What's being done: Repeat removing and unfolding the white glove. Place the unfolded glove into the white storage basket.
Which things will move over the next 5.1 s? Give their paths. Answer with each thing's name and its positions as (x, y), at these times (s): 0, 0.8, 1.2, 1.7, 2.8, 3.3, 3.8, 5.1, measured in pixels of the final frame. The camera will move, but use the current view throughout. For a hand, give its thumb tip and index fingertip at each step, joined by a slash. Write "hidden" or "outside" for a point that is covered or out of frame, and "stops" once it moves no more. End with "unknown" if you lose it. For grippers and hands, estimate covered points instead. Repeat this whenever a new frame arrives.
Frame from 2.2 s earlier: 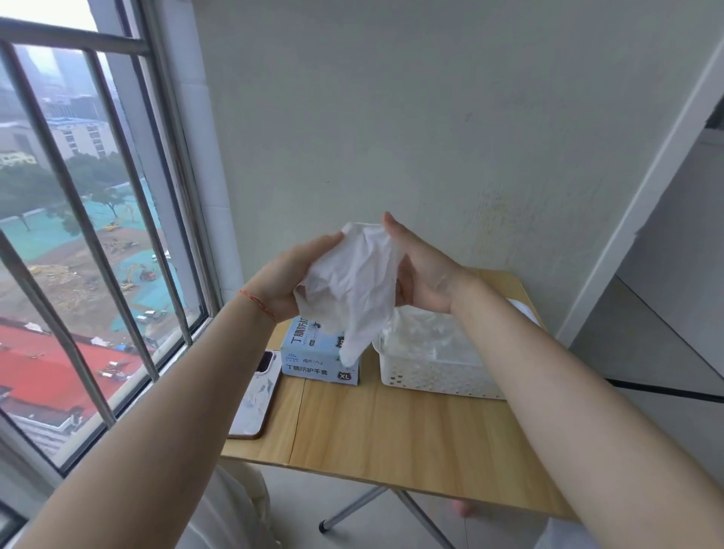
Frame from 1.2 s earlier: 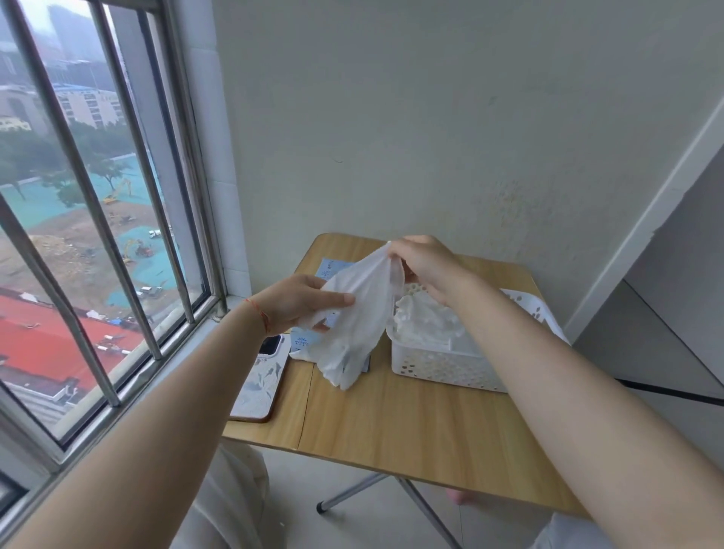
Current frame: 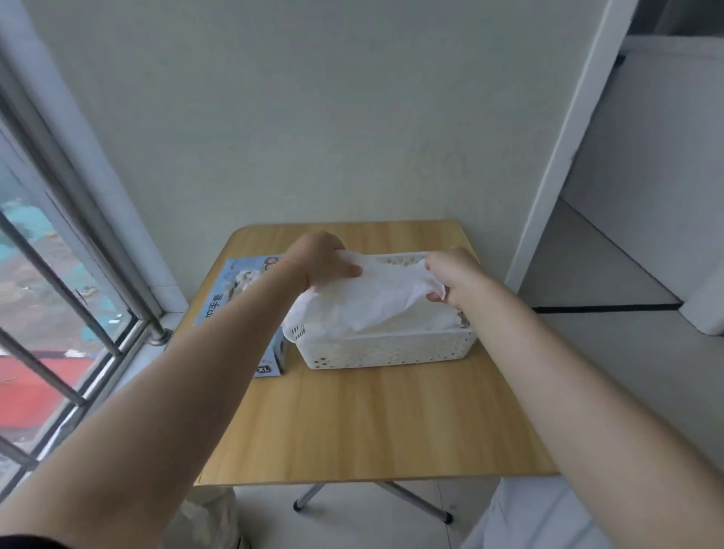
white disposable glove: (364, 297) (400, 306) (335, 314) stops
white disposable glove: hidden hidden hidden (242, 294) (232, 233) (188, 271) (215, 336) (209, 278)
left hand: (354, 267)/(342, 265) (387, 307)/(374, 275) (245, 295)/(229, 270) (262, 332)/(234, 295) (202, 218)/(208, 222) (159, 246)/(146, 255) (165, 284)/(174, 295) (219, 237)/(213, 227)
right hand: (434, 275)/(425, 271) (430, 270)/(425, 255) (282, 264)/(282, 273) (252, 282)/(253, 286) (277, 232)/(262, 226) (225, 289)/(223, 277) (219, 318)/(249, 311) (210, 212)/(215, 197)

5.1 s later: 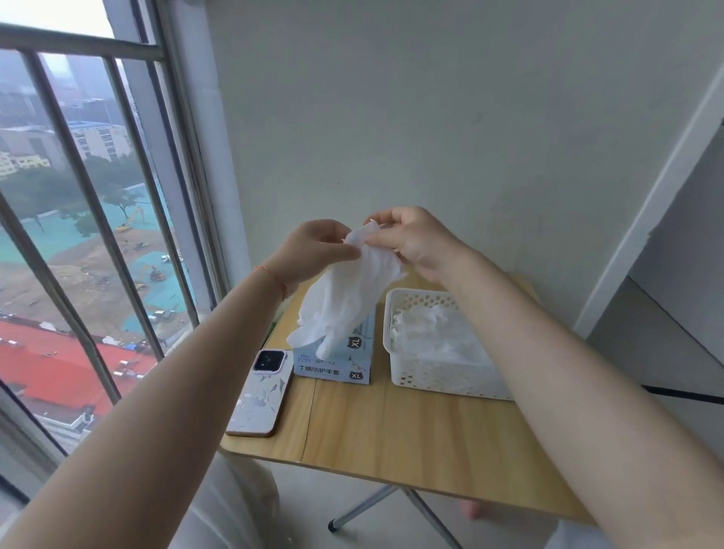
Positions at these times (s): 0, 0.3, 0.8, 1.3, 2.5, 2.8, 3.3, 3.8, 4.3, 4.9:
white disposable glove: (343, 289) (377, 291) (383, 303) (349, 295) (466, 344) (468, 341) (434, 335) stops
white disposable glove: (338, 290) (338, 290) (338, 290) (338, 290) (338, 290) (338, 290) (338, 290) (333, 291) (342, 269) (344, 309)
left hand: (361, 258)/(354, 249) (382, 241)/(365, 239) (379, 288)/(380, 288) (323, 293)/(328, 292) (470, 332)/(466, 316) (464, 361)/(457, 325) (367, 298)/(357, 274) (352, 324)/(317, 274) (338, 267)/(334, 275) (354, 283)/(341, 284)
right hand: (362, 238)/(364, 227) (389, 211)/(385, 213) (392, 226)/(396, 235) (358, 231)/(355, 233) (516, 322)/(515, 299) (524, 332)/(518, 309) (406, 285)/(406, 288) (339, 279)/(346, 262) (357, 231)/(358, 233) (358, 255)/(382, 274)

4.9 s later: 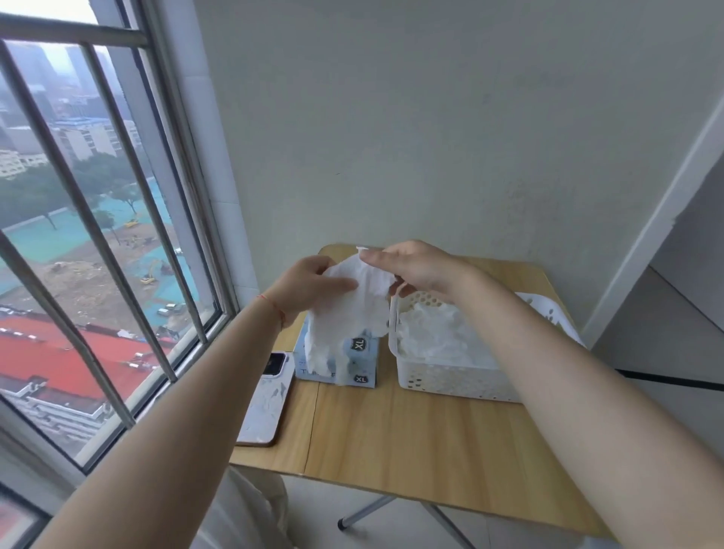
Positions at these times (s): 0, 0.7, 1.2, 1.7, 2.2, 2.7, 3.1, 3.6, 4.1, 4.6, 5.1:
white disposable glove: (345, 311) (353, 316) (363, 295) (463, 317) (508, 340) (489, 339) stops
white disposable glove: hidden hidden hidden hidden hidden hidden hidden hidden (339, 282) (353, 296) (365, 297)
left hand: (356, 283)/(343, 283) (360, 284)/(355, 290) (336, 281)/(345, 291) (437, 293)/(421, 297) (491, 354)/(481, 318) (450, 302)/(439, 290) (346, 301)/(332, 286) (356, 352)/(322, 291) (358, 352)/(324, 296) (360, 352)/(318, 290) (357, 317)/(349, 287)
right hand: (359, 252)/(386, 272) (376, 247)/(378, 257) (410, 230)/(421, 234) (509, 288)/(514, 298) (539, 326)/(527, 305) (501, 300)/(513, 290) (379, 291)/(374, 299) (340, 312)/(344, 319) (346, 241)/(344, 247) (378, 264)/(373, 266) (401, 277)/(397, 279)

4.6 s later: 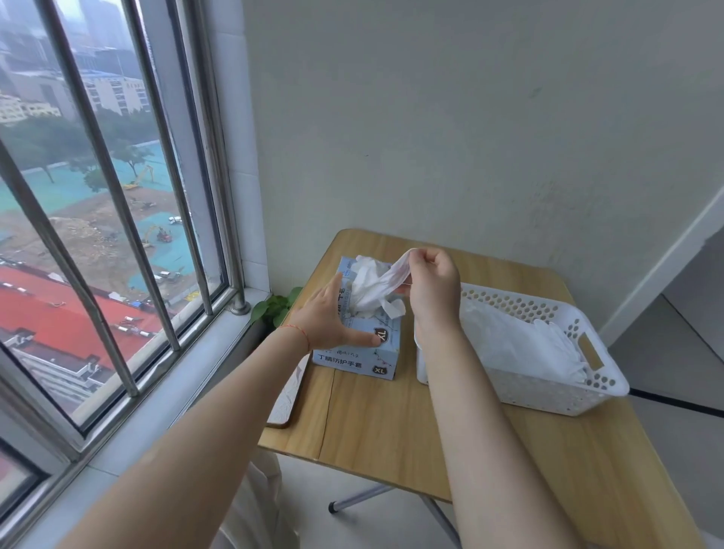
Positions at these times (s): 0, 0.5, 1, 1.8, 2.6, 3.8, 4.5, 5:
white disposable glove: (382, 283) (398, 286) (410, 252) (431, 314) (418, 308) (526, 341) stops
left hand: (384, 341)/(340, 273) (383, 306)/(378, 274) (384, 226)/(384, 231) (428, 284)/(425, 276) (388, 307)/(377, 319) (506, 353)/(492, 311) (389, 302)/(370, 261) (383, 333)/(353, 264)
right hand: (413, 253)/(407, 255) (436, 270)/(430, 271) (417, 258)/(427, 252) (443, 249)/(434, 270) (466, 241)/(474, 254) (567, 333)/(559, 315) (406, 277)/(407, 286) (400, 286)/(397, 291)

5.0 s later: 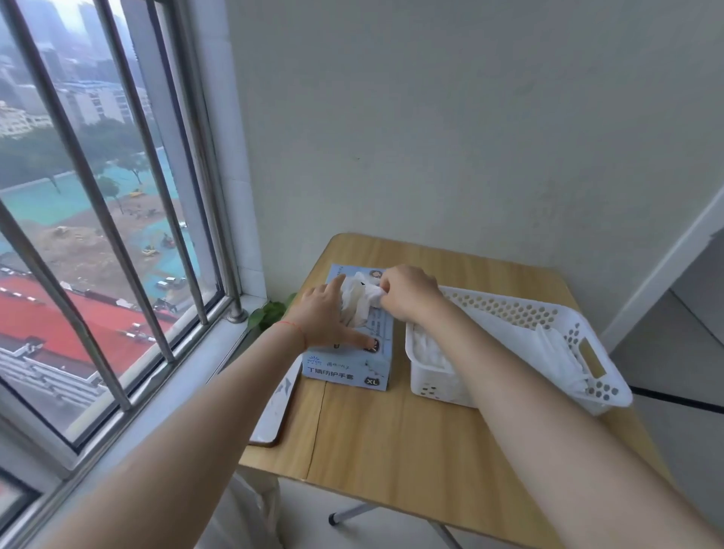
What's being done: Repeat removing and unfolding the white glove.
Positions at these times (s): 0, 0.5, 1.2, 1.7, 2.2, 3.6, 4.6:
white disposable glove: (362, 294) (370, 270) (378, 248) (395, 260) (354, 256) (366, 312) (423, 340)
left hand: (373, 343)/(343, 271) (377, 325)/(345, 263) (363, 308)/(364, 292) (359, 257)/(361, 246) (358, 219)/(360, 234) (356, 261)/(346, 265) (409, 310)/(412, 314)
right hand: (392, 294)/(388, 300) (388, 231)/(388, 232) (416, 195)/(412, 195) (423, 210)/(422, 215) (363, 272)/(367, 265) (398, 301)/(398, 295) (405, 254)/(409, 263)

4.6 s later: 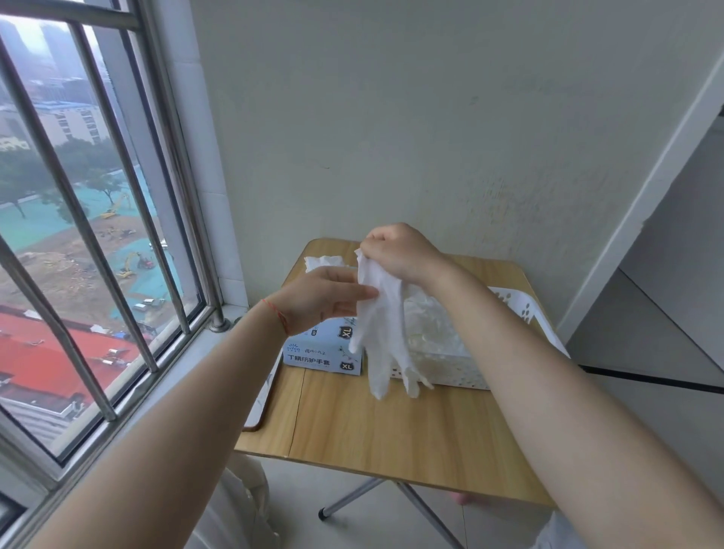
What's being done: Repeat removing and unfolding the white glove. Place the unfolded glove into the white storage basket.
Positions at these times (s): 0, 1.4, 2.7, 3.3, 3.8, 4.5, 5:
white disposable glove: (382, 317) (484, 334) (463, 322) (490, 323) (490, 323) hidden hidden
white disposable glove: (349, 288) (349, 288) (349, 288) (349, 288) (350, 281) (360, 271) (375, 290)
left hand: (373, 296)/(377, 300) (482, 311)/(476, 294) (435, 351)/(419, 327) (345, 280)/(344, 267) (351, 316)/(336, 277) (328, 230)/(332, 240) (355, 232)/(381, 259)
right hand: (366, 247)/(370, 254) (521, 306)/(520, 289) (460, 340)/(482, 307) (368, 283)/(379, 291) (373, 250)/(372, 260) (399, 231)/(401, 233) (355, 248)/(378, 256)

